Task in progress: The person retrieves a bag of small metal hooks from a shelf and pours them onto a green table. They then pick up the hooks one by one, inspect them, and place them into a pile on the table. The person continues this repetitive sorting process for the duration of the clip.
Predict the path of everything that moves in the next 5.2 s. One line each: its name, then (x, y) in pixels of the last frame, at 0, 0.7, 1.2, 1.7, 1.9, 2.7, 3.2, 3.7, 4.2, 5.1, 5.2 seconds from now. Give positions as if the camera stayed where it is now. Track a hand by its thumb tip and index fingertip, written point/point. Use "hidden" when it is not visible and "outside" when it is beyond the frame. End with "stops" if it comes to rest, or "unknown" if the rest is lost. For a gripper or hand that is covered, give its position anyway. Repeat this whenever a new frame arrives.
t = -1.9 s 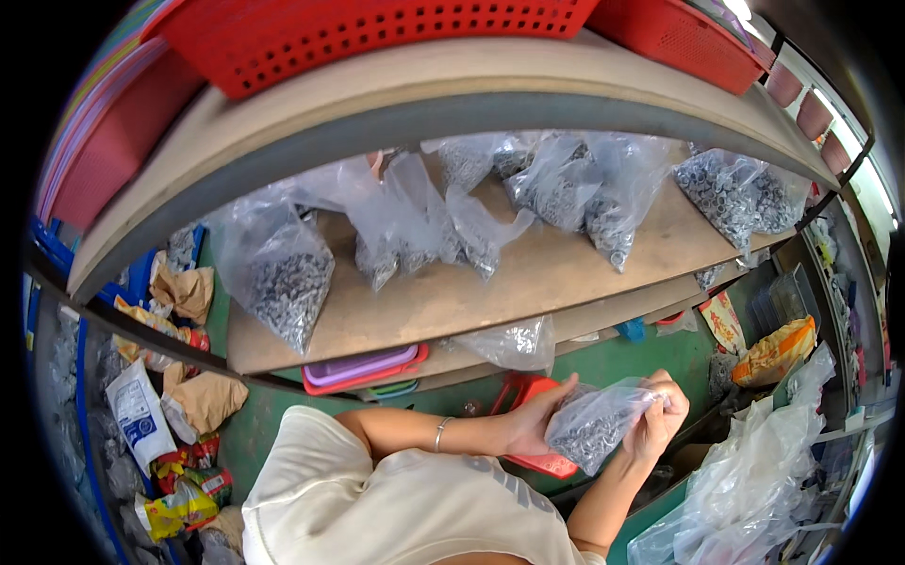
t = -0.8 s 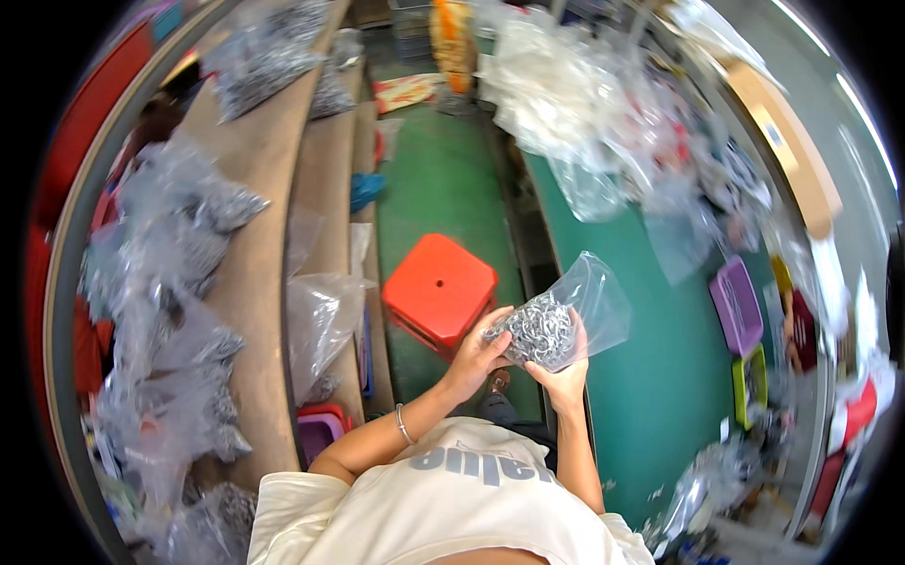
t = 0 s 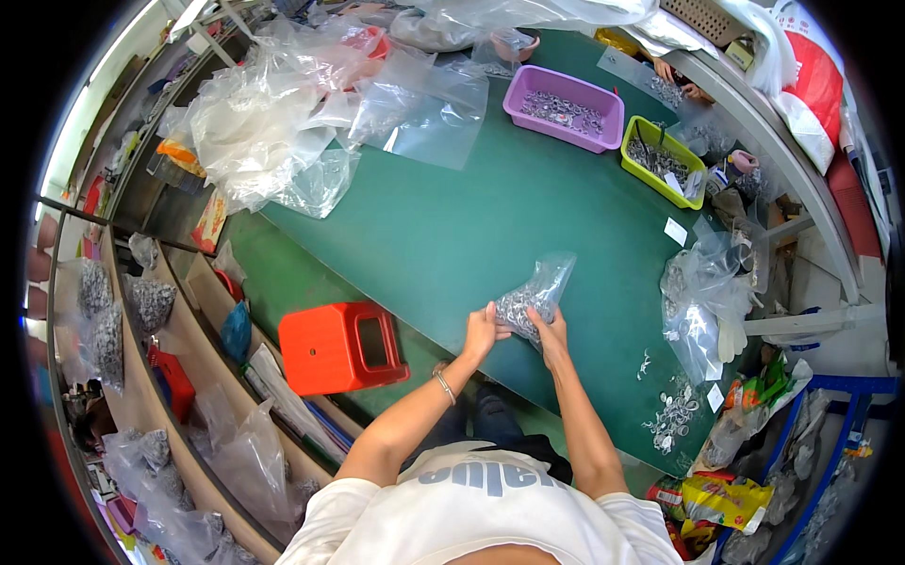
small clear plastic bag: (533, 302) (556, 263) (549, 301) (617, 324) (622, 329) (628, 310) stops
pile of small metal hooks: (523, 314) (550, 240) (552, 242) (552, 242) (548, 250) (546, 244) (543, 252) (541, 249) (541, 248) hidden hidden
left hand: (492, 301)/(504, 313) (547, 263)/(548, 291) (520, 305)/(525, 330) (552, 296)/(556, 277) (566, 288)/(575, 262) (537, 279)/(540, 258) (523, 273)/(523, 253) (512, 274)/(517, 263) (504, 261)/(508, 249) (518, 264)/(517, 258) (473, 281)/(476, 270)
right hand: (530, 310)/(539, 300) (576, 284)/(561, 299) (566, 312)/(562, 315) (628, 339)/(642, 331) (633, 342)/(656, 332) (543, 286)/(555, 266) (559, 290)/(567, 281) (530, 294)/(554, 274) (556, 294)/(566, 285) (533, 252)/(542, 238) (514, 255)/(521, 239)

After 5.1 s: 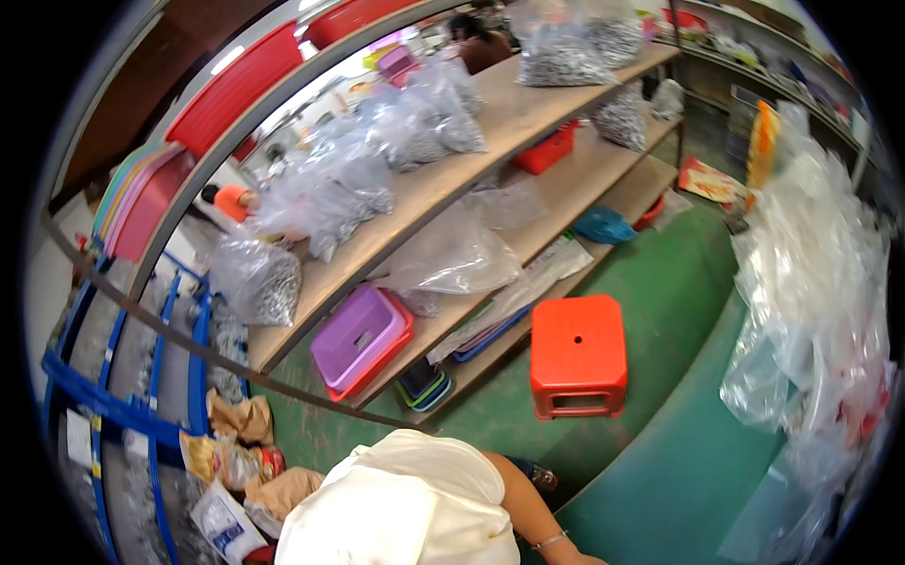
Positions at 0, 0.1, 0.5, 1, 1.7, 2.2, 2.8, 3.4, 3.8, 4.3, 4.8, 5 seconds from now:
small clear plastic bag: outside outside outside outside outside outside outside outside outside (703, 537) stops
red plastic stool: (578, 353) (578, 353) (578, 353) (578, 353) (581, 361) (548, 383) (531, 378) (533, 359) (518, 354) (525, 357) hidden hidden
left hand: outside (602, 563)/(613, 564) (558, 462)/(576, 455) (587, 410)/(600, 396) (594, 387)/(621, 374) (528, 419)/(553, 415) (500, 420)/(515, 419) (548, 414)/(548, 418) (538, 415)/(540, 415) (562, 408)/(563, 407) (582, 405)/(585, 405) (587, 403)/(590, 403)
right hand: outside outside (615, 557)/(636, 562) outside outside outside outside outside outside outside/(695, 560) outside outside

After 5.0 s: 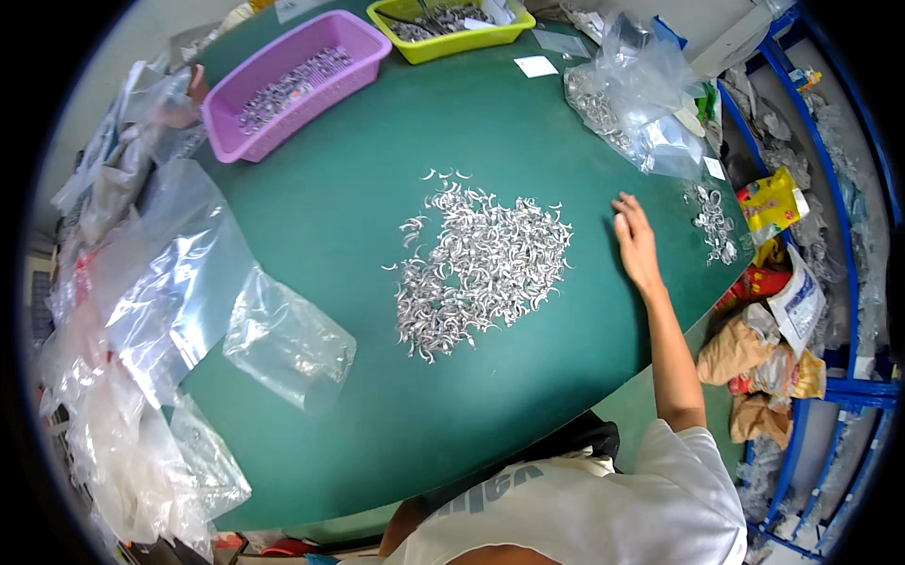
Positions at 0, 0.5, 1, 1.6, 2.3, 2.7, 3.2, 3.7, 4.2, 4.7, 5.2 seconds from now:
pile of small metal hooks: (478, 266) (478, 266) (478, 266) (463, 290) (461, 303) stops
small curved metal hook: hidden hidden hidden hidden (536, 353) (530, 402) (489, 402) (496, 408) hidden hidden hidden
left hand: (413, 463)/(409, 457) (409, 461)/(398, 441) (456, 445)/(453, 429) (443, 371)/(439, 341) (498, 402)/(493, 376) (527, 418)/(524, 396) (489, 411)/(487, 398) (492, 418)/(489, 402) (512, 433)/(513, 415) (518, 440)/(519, 425) (519, 446)/(522, 433)
right hand: (617, 221)/(617, 206) (535, 208)/(528, 188) (502, 278)/(503, 239) (500, 353)/(486, 342) (545, 347)/(533, 338) (534, 407)/(530, 359) (499, 327)/(484, 312) (513, 394)/(502, 380) (527, 423)/(526, 420) (531, 431)/(531, 425) (531, 437)/(533, 435)

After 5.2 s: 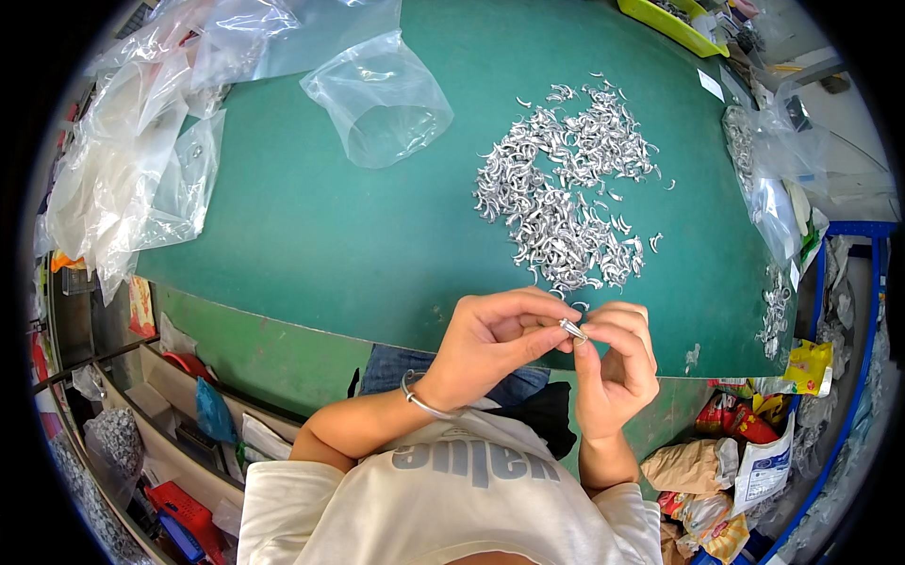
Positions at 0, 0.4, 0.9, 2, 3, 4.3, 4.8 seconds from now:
small curved metal hook: (573, 329) (575, 329) (549, 325) hidden hidden hidden hidden
small curved metal hook: hidden hidden hidden (573, 302) (583, 308) (556, 311) hidden
left hand: (557, 333)/(571, 318) (555, 331)/(577, 318) (530, 308)/(548, 323) (559, 299)/(571, 281) (569, 310)/(583, 307) (541, 307)/(559, 306) (532, 292)/(546, 284)
right hand: (571, 335)/(584, 325) (574, 334)/(585, 327) (591, 312)/(592, 305) (581, 309)/(586, 303) (595, 315)/(595, 304) (611, 277)/(615, 260) (605, 259)/(612, 253)

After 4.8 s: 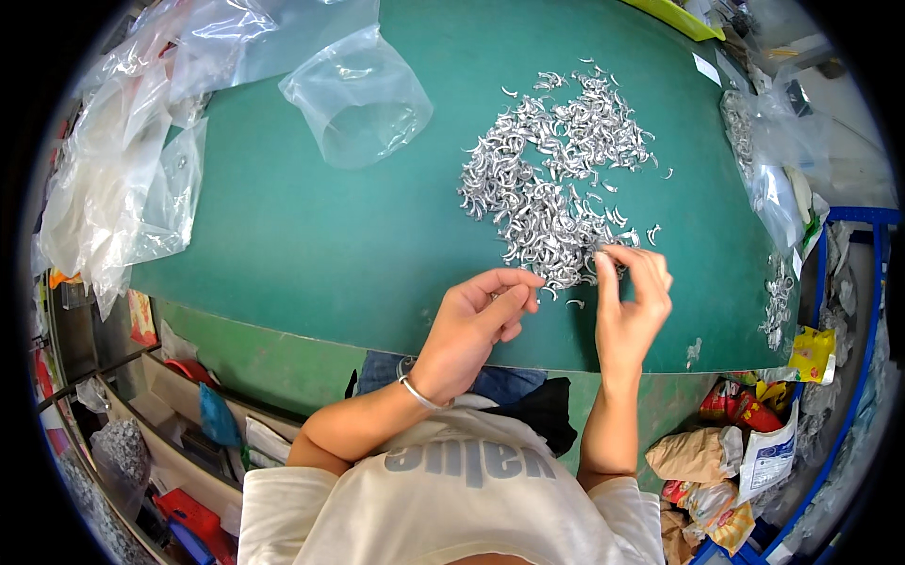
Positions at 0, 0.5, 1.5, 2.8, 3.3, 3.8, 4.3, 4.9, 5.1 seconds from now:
small curved metal hook: (598, 250) (558, 303) (529, 317) hidden hidden hidden hidden hidden hidden
small curved metal hook: hidden hidden hidden (611, 265) (609, 271) (577, 294) (586, 322) (588, 327) (570, 315)
left hand: (524, 289)/(539, 280) (546, 310)/(554, 286) (520, 292)/(526, 309) (530, 301)/(551, 296) (539, 299)/(556, 289) (565, 305)/(570, 292) (567, 328)/(576, 317) (568, 331)/(579, 325) (553, 305)/(570, 308)
right hand: (601, 251)/(608, 245) (561, 310)/(560, 291) (599, 276)/(604, 259) (611, 270)/(617, 261) (611, 270)/(613, 267) (576, 304)/(584, 287) (595, 318)/(590, 293) (587, 336)/(589, 314) (592, 334)/(596, 316)

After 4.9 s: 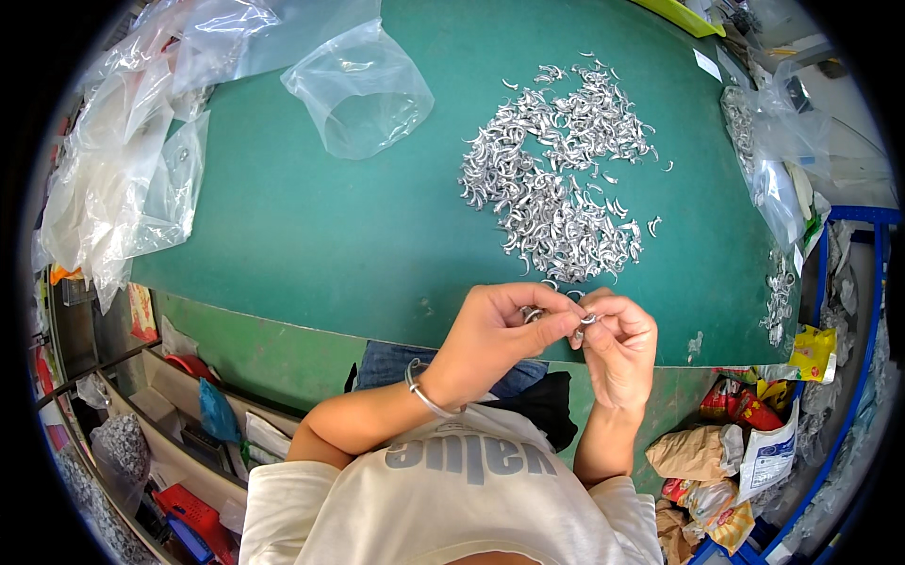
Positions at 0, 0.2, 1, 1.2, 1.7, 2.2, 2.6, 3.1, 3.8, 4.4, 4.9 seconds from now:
small curved metal hook: (587, 319) (569, 307) (548, 330) hidden hidden hidden hidden hidden hidden hidden hidden
small curved metal hook: hidden hidden hidden hidden (566, 273) (571, 287) (572, 311) (565, 307) hidden hidden hidden
small curved metal hook: hidden hidden hidden hidden hidden hidden hidden hidden hidden (592, 263) (577, 302)
left hand: (567, 322)/(578, 317) (552, 296)/(569, 300) (542, 310)/(551, 327) (538, 317)/(549, 325) (558, 281)/(562, 265) (562, 293)/(566, 278) (560, 325)/(569, 305) (554, 299)/(562, 309) (538, 290)/(561, 289) (546, 283)/(561, 274) (564, 305)/(571, 287)
right hand: (586, 328)/(588, 307) (592, 326)/(595, 308) (595, 290)/(592, 291) (604, 242)/(610, 231) (579, 282)/(583, 277) (573, 302)/(577, 290) (578, 315)/(587, 309) (599, 277)/(587, 288) (603, 247)/(607, 239) (599, 274)/(605, 266) (582, 309)/(592, 300)

